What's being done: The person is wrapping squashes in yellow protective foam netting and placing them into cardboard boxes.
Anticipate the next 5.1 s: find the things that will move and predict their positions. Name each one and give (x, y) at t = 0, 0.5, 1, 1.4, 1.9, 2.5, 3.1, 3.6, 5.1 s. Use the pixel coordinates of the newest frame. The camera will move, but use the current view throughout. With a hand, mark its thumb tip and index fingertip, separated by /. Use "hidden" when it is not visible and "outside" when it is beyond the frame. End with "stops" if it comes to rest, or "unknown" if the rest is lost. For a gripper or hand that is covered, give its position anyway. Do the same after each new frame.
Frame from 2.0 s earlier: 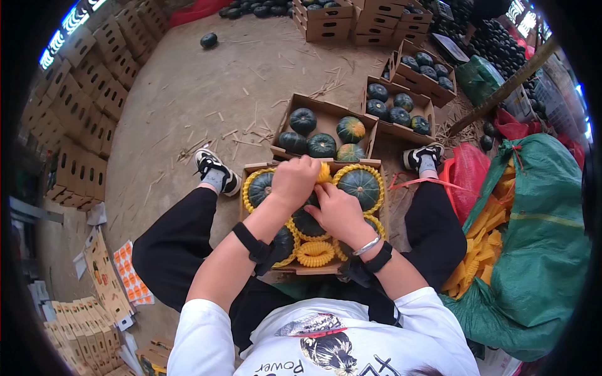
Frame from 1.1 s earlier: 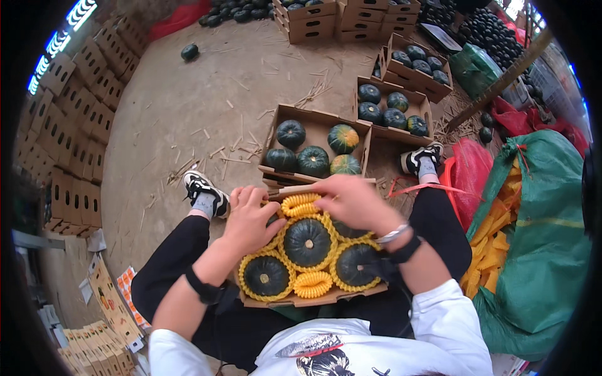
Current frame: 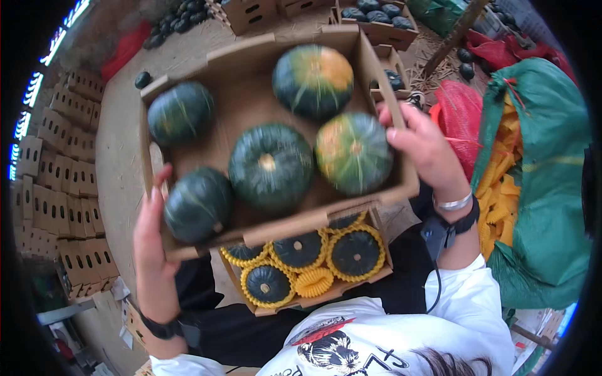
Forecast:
open cardboard box: (273, 141) (292, 230) (288, 242) stops
dark green squash: (271, 166) (299, 272) (300, 299) (300, 299) (300, 299) (295, 285) (306, 319) (316, 292) (284, 285)
green squash with orange patch: (313, 82) (318, 201) (326, 224) stops
light green and orange squash: (355, 153) (357, 254) (362, 296) stops
dark green squash: (198, 205) (247, 292) (248, 316) stops
dark green squash: (181, 114) (230, 250) (227, 275) stops
yellow foam net: hidden hidden (498, 210) (338, 369) (322, 333) (205, 317) (274, 308) (328, 287) (286, 301)
flat yellow foam net: hidden hidden (476, 171) (405, 229) (405, 229) (405, 229) (405, 229) (405, 229) hidden
left hand: (155, 189)/(174, 167) (207, 280)/(213, 261) (211, 287)/(197, 270) (349, 344)/(345, 321) (305, 317)/(287, 310) (230, 326)/(205, 295) (296, 346)/(262, 280) (334, 309)/(309, 280) (344, 337)/(335, 325)
right hand: (387, 135)/(383, 126) (426, 217)/(423, 202) (513, 208)/(518, 194) (359, 338)/(352, 326) (350, 316)/(353, 309) (303, 300)/(274, 270) (318, 259)/(309, 252) (337, 247)/(301, 243) (380, 322)/(376, 316)

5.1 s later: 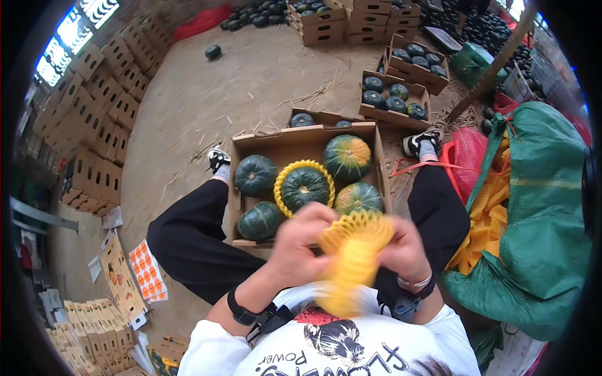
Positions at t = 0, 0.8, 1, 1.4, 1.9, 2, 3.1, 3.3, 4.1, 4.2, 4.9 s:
green squash with orange patch: (347, 158) (347, 180) (335, 200) (353, 229) (352, 207) (350, 209) (349, 156) stops
light green and orange squash: (359, 202) (359, 202) (359, 202) (359, 202) (359, 202) (359, 202) (359, 202) (359, 202) (359, 202) (358, 201) (351, 220)
yellow foam net: (354, 254) (300, 173) (305, 180) (331, 188) (353, 203) (358, 209) (349, 158) stops
yellow foam net: hidden hidden hidden hidden hidden hidden (473, 239) (437, 240) (344, 240) (312, 206) (329, 195)
left hand: (338, 258)/(334, 236) (335, 211)/(312, 161) (345, 228)/(320, 172) (337, 237)/(335, 180) (345, 226)/(330, 165) (354, 237)/(364, 176) (334, 199)/(339, 177) (377, 283)/(389, 213) (337, 245)/(336, 218) (310, 212)/(310, 198) (346, 238)/(331, 192)
right hand: (374, 241)/(372, 233) (366, 181)/(352, 147) (344, 204)/(347, 171) (360, 186)/(347, 188) (373, 212)/(366, 169) (377, 203)/(367, 165) (470, 244)/(477, 232) (456, 246)/(462, 231) (354, 226)/(359, 212) (344, 218)/(351, 200) (363, 215)/(360, 182)

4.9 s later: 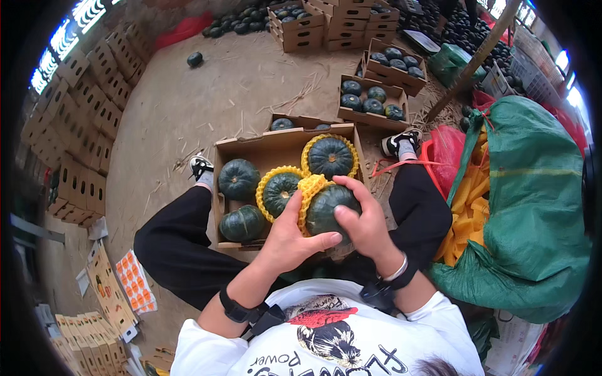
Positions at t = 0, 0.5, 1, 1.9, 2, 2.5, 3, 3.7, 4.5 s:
light green and orange squash: (333, 213) (342, 241) (340, 220) (342, 199) (341, 200) (334, 200) (340, 202) stops
yellow foam net: (280, 192) (280, 192) (280, 192) (280, 192) (280, 192) (281, 188) (293, 189) (278, 183) (278, 183)
yellow foam net: (311, 192) (327, 195) (341, 219) (344, 199) (344, 200) (330, 200) (341, 202) stops
yellow foam net: hidden hidden hidden hidden hidden hidden hidden (361, 274) (226, 227)
left hand: (329, 233)/(313, 190) (320, 243)/(329, 189) (332, 238)/(312, 186) (355, 219)/(353, 176) (355, 221)/(351, 179) (297, 200)/(303, 153) (291, 215)/(300, 174) (372, 279)/(381, 219) (218, 234)/(217, 212)
right hand: (345, 210)/(340, 179) (353, 186)/(334, 188) (381, 206)/(357, 185) (367, 218)/(365, 205) (367, 218)/(365, 205) (331, 216)/(339, 185) (354, 210)/(364, 185) (374, 267)/(372, 254) (249, 222)/(250, 208)

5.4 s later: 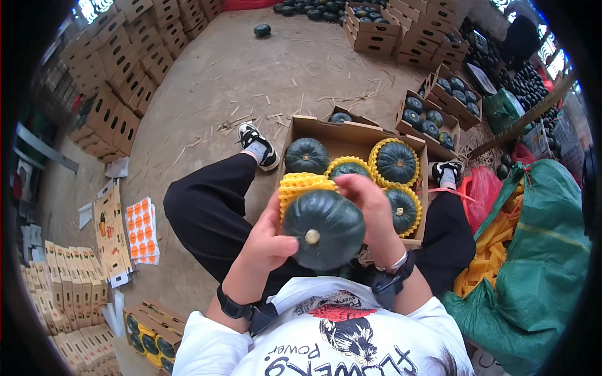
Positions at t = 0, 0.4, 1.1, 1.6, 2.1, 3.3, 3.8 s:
dark green squash: (323, 229) (310, 210) (312, 198) (300, 185) (304, 189) (299, 192) (299, 192)
yellow foam net: (350, 170) (350, 170) (348, 174) (347, 174) (360, 177) stops
yellow foam net: (305, 188) (310, 207) (321, 202) (308, 187) hidden (293, 189) (293, 189)
yellow foam net: hidden hidden hidden hidden hidden (474, 265) (358, 277)
left hand: (301, 245)/(304, 181) (295, 220)/(284, 174) (317, 221)/(325, 176) (309, 207)/(318, 172) (305, 209)/(313, 175) (317, 212)/(317, 197) (382, 253)/(379, 237)
right hand: (345, 190)/(328, 184) (356, 190)/(346, 186) (329, 196)/(325, 175) (330, 196)/(328, 175) (353, 197)/(354, 164) (482, 267)/(489, 263) (374, 263)/(370, 243)

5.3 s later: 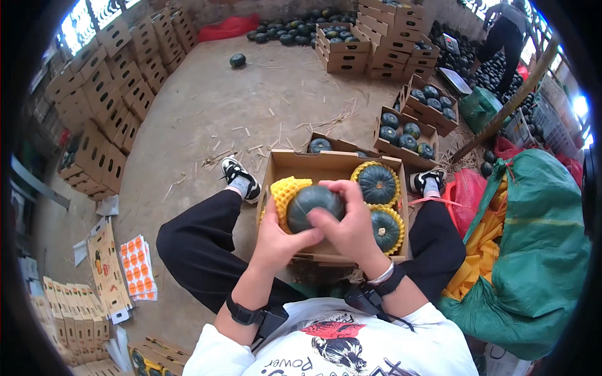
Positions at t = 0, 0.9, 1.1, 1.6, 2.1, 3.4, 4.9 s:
dark green squash: (314, 210) (309, 219) (297, 201) (294, 176) (285, 172) (291, 179) (291, 179)
yellow foam net: (287, 193) (312, 216) (311, 202) (302, 177) (292, 173) (286, 179) (286, 179)
yellow foam net: hidden hidden hidden hidden hidden (377, 273) (338, 245)
left hand: (325, 233)/(301, 186) (318, 237)/(287, 179) (305, 222)/(305, 166) (297, 195)/(311, 165) (275, 190)/(283, 164) (356, 276)/(359, 256) (324, 246)/(324, 239)
right hand: (315, 214)/(326, 187) (337, 185)/(312, 186) (319, 178)/(299, 183) (286, 240)/(291, 211) (476, 241)/(475, 239) (388, 250)/(384, 247) (363, 242)/(362, 234)

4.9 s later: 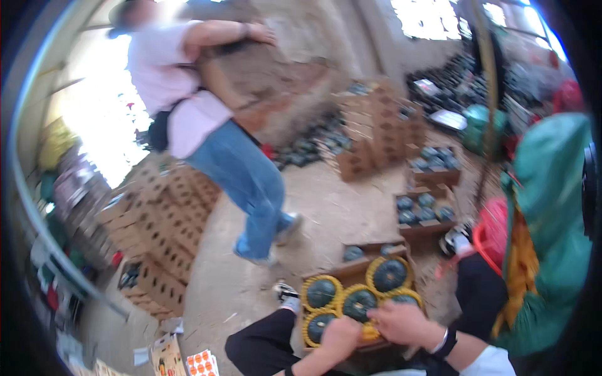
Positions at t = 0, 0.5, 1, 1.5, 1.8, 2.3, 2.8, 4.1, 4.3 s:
yellow foam net: (371, 330) (357, 333) stops
yellow foam net: hidden (515, 283) (514, 291) (371, 352) (390, 333) (350, 270) (346, 276) (354, 275) (354, 275)
left hand: (357, 334)/(356, 329) (355, 344)/(361, 323) (369, 345)/(365, 323) (382, 342)/(383, 325) (376, 343)/(376, 329) (347, 273)/(348, 260) (349, 285)/(345, 268) (285, 329)/(280, 317) (297, 338)/(291, 327)
right hand: (382, 322)/(380, 316) (506, 291)/(506, 291) (511, 301)/(516, 284) (384, 349)/(383, 338) (396, 312)/(387, 307) (364, 272)/(358, 261) (353, 277)/(352, 271) (388, 283)/(379, 259) (415, 295)/(418, 265)

